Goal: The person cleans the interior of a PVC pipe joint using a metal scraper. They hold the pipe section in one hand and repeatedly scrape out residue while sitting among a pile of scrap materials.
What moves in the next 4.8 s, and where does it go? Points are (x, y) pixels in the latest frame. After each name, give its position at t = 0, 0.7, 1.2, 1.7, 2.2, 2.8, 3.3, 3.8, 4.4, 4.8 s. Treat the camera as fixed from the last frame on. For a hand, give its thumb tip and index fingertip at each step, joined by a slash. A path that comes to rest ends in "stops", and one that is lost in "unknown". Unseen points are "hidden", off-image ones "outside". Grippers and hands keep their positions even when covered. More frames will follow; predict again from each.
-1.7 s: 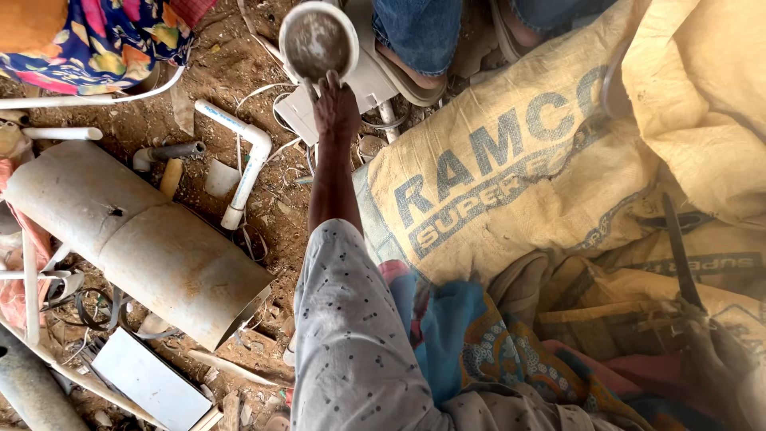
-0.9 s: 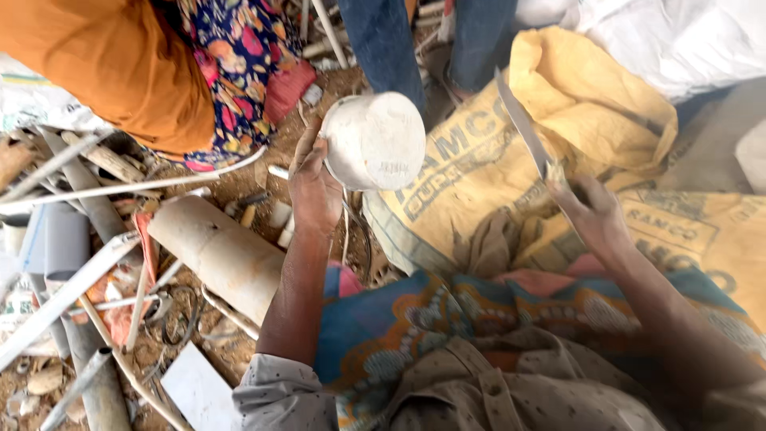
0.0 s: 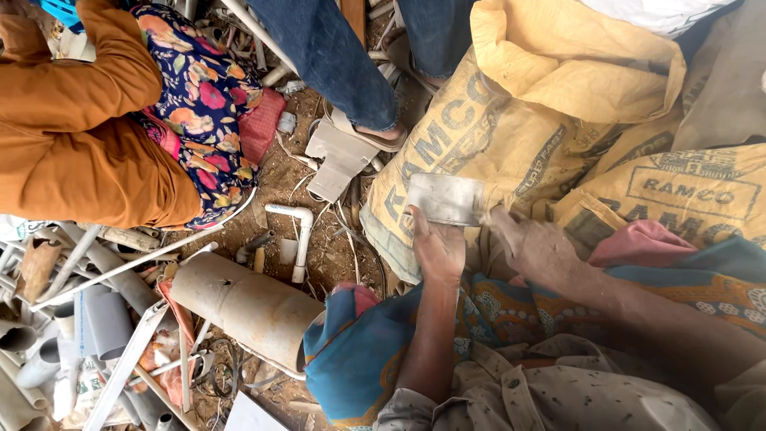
metal scraper knife with wrapped handle: (469, 215) (471, 187) (457, 224) (463, 220) (459, 186) (460, 191) (451, 227) (454, 221) (462, 200) (453, 227)
left hand: (410, 209)/(427, 185) (415, 210)/(430, 184) (415, 209)/(427, 185) (400, 208)/(417, 180) (381, 214)/(413, 179) (377, 217)/(411, 184) (380, 218)/(410, 186) (380, 219)/(413, 186) (373, 218)/(414, 183) (403, 206)/(416, 185)
right hand: (501, 236)/(501, 218) (505, 222)/(508, 206) (498, 233)/(493, 223) (498, 230)/(497, 217) (499, 225)/(496, 213) (497, 233)/(493, 216) (490, 239)/(487, 227) (490, 237)/(482, 223) (495, 228)/(490, 211) (488, 234)/(488, 216)

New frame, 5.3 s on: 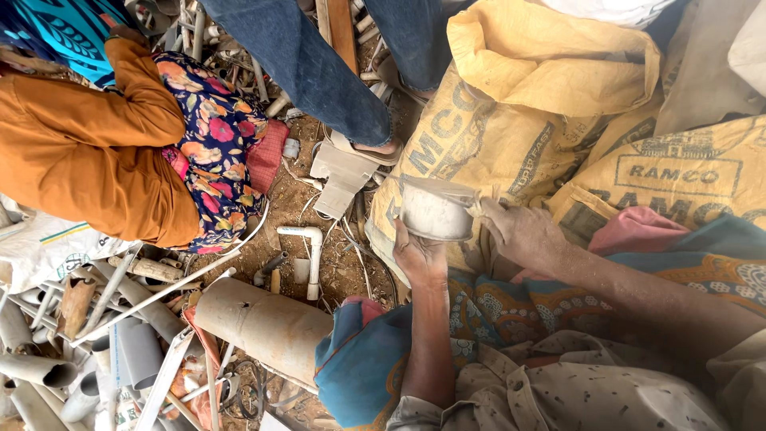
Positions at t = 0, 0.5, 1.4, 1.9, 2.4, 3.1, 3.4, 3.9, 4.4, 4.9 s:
white PVC pipe cap: (437, 210) (434, 204) (423, 202) (432, 200) (434, 206) (438, 205) (445, 206) (434, 200) (436, 206) (437, 198)
metal scraper knife with wrapped handle: (455, 199) (451, 226) (444, 228) (460, 183) (469, 183) (460, 200) (467, 195) (457, 214) (462, 195) (453, 223)
left hand: (395, 222)/(410, 201) (393, 220)/(405, 200) (387, 218)/(400, 191) (391, 215)/(407, 187) (399, 214)/(415, 189) (398, 222)/(413, 198) (413, 213)/(420, 202) (411, 214)/(425, 196) (402, 219)/(417, 198) (381, 229)/(416, 187)
right hand: (483, 229)/(476, 216) (480, 228)/(480, 218) (482, 233)/(479, 216) (498, 209)/(501, 193) (503, 200)/(503, 186) (498, 222)/(498, 206) (500, 224)/(500, 209) (494, 227)/(499, 215) (493, 218)/(501, 206) (487, 238)/(491, 223)

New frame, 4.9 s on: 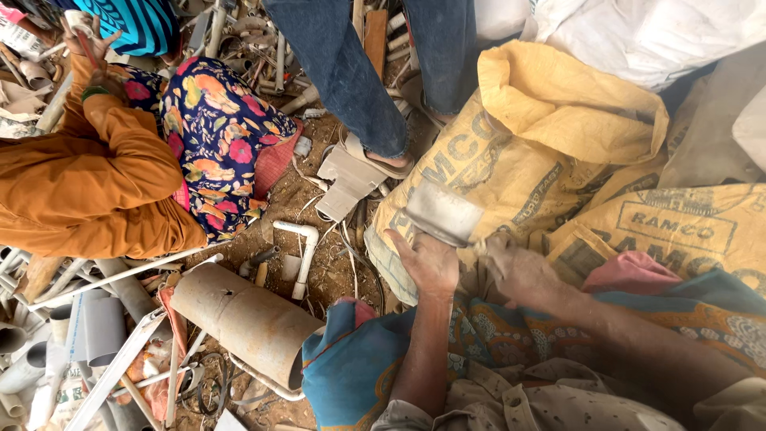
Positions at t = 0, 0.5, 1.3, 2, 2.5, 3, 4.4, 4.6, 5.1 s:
white PVC pipe cap: (444, 212) (412, 206) (394, 202) (400, 200) (419, 213) (405, 213) (402, 210) (413, 212) (397, 220)
left hand: (386, 231)/(424, 197) (346, 241)/(389, 199) (351, 232)/(358, 207) (360, 229)/(364, 203) (380, 226)/(394, 204) (367, 230)/(382, 205) (337, 247)/(376, 205) (348, 248)/(387, 207) (361, 230)/(371, 207)
right hand: (484, 259)/(490, 246) (491, 260)/(489, 246) (502, 261)/(491, 236) (491, 253)/(487, 233) (493, 250)/(495, 233) (492, 251)/(496, 235) (496, 260)/(492, 243) (491, 262)/(489, 243) (490, 259)/(488, 246)

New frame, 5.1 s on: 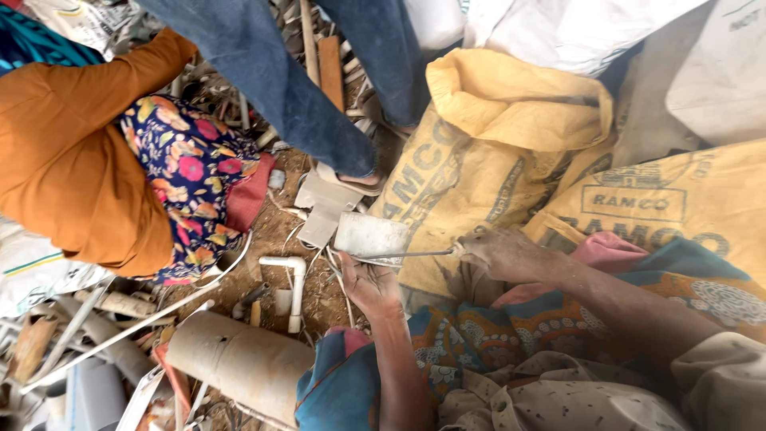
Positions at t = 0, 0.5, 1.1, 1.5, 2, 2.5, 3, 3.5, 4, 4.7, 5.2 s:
white PVC pipe cap: (371, 238) (363, 233) (382, 228) (381, 231) (341, 243) (356, 234) (365, 236) (373, 234) (371, 237) (368, 238) (402, 234)
metal scraper knife with wrapped handle: (421, 254) (420, 256) (425, 257) (422, 259) (433, 256) (432, 254) (429, 257) (439, 249) (452, 219) (435, 217) (429, 230)
left hand: (337, 255)/(345, 230) (312, 276)/(335, 230) (318, 274)/(353, 228) (316, 281)/(344, 235) (308, 273)/(317, 246) (320, 262)/(333, 234) (319, 262)/(334, 234) (325, 257)/(342, 235) (323, 260)/(338, 235) (326, 264)/(335, 241) (363, 251)/(376, 231)
right hand: (466, 261)/(463, 249) (464, 264)/(463, 252) (472, 268)/(467, 245) (466, 268)/(459, 247) (479, 257)/(477, 243) (480, 250)/(474, 236) (477, 250)/(471, 238) (483, 239)/(473, 227) (502, 218)/(497, 209) (475, 239)/(473, 221) (463, 245)/(467, 238)

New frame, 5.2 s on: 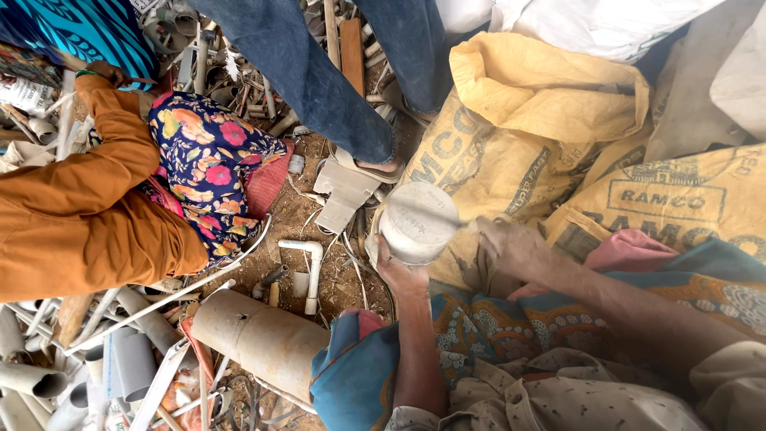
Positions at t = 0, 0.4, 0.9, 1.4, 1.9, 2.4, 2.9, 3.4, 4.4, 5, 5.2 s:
white PVC pipe cap: (418, 223) (409, 225) (400, 222) (422, 216) (430, 216) (448, 203) (458, 203) (456, 203) (449, 211) (440, 162) (445, 182)
metal scraper knife with wrapped handle: (445, 219) (467, 189) (441, 218) (456, 195) (444, 226) (453, 214) (462, 201) (488, 188) (466, 222) (455, 177) (475, 180)
left hand: (377, 239)/(391, 219) (367, 240)/(378, 220) (363, 243)/(374, 226) (429, 230)/(421, 213) (450, 241)/(431, 218) (486, 232)/(458, 199) (473, 221)/(464, 208) (488, 230)/(470, 208) (466, 239)/(451, 205) (454, 206)/(457, 203) (468, 209)/(455, 190)
right hand: (480, 236)/(485, 229) (494, 221)/(503, 216) (480, 243)/(485, 238) (490, 221)/(499, 215) (483, 249)/(482, 230) unknown

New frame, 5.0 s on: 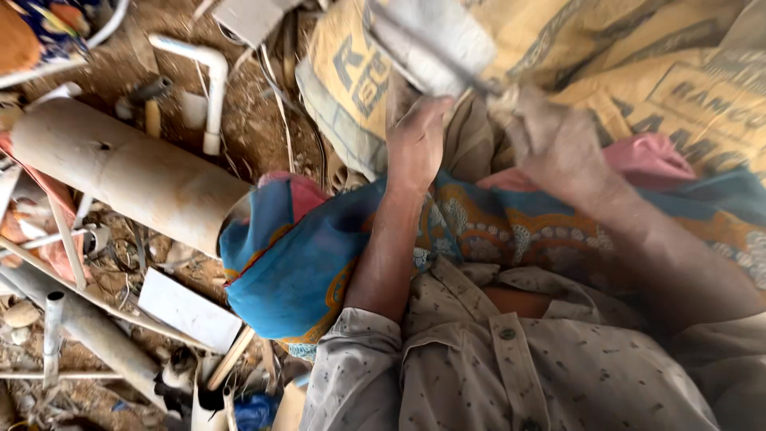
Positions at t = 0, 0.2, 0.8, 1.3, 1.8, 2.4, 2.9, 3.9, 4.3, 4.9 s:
white PVC pipe cap: (433, 43) (438, 75) (437, 100) (320, 141) (217, 216) (303, 154) (431, 133) (470, 116) (371, 106) (367, 119)
metal scraper knife with wrapped handle: (455, 68) (480, 79) (519, 85) (482, 296) (486, 352) (558, 169) (538, 86) (505, 103) (440, 135) (459, 155)
left hand: (439, 111)/(443, 108) (462, 118)/(447, 89) (452, 143)/(436, 104) (338, 182)/(299, 138) (232, 257)/(177, 207) (315, 190)/(278, 151) (428, 149)/(421, 127) (483, 151)/(455, 116) (339, 128)/(353, 115) (316, 156)/(340, 110)
right hand: (511, 120)/(522, 98) (511, 126)/(524, 110) (521, 120)/(527, 110) (509, 307)/(493, 283) (519, 364)/(506, 341) (546, 195)/(546, 184) (538, 117)/(533, 100) (526, 183)/(524, 171) (487, 162)/(494, 158) (506, 187)/(493, 174)

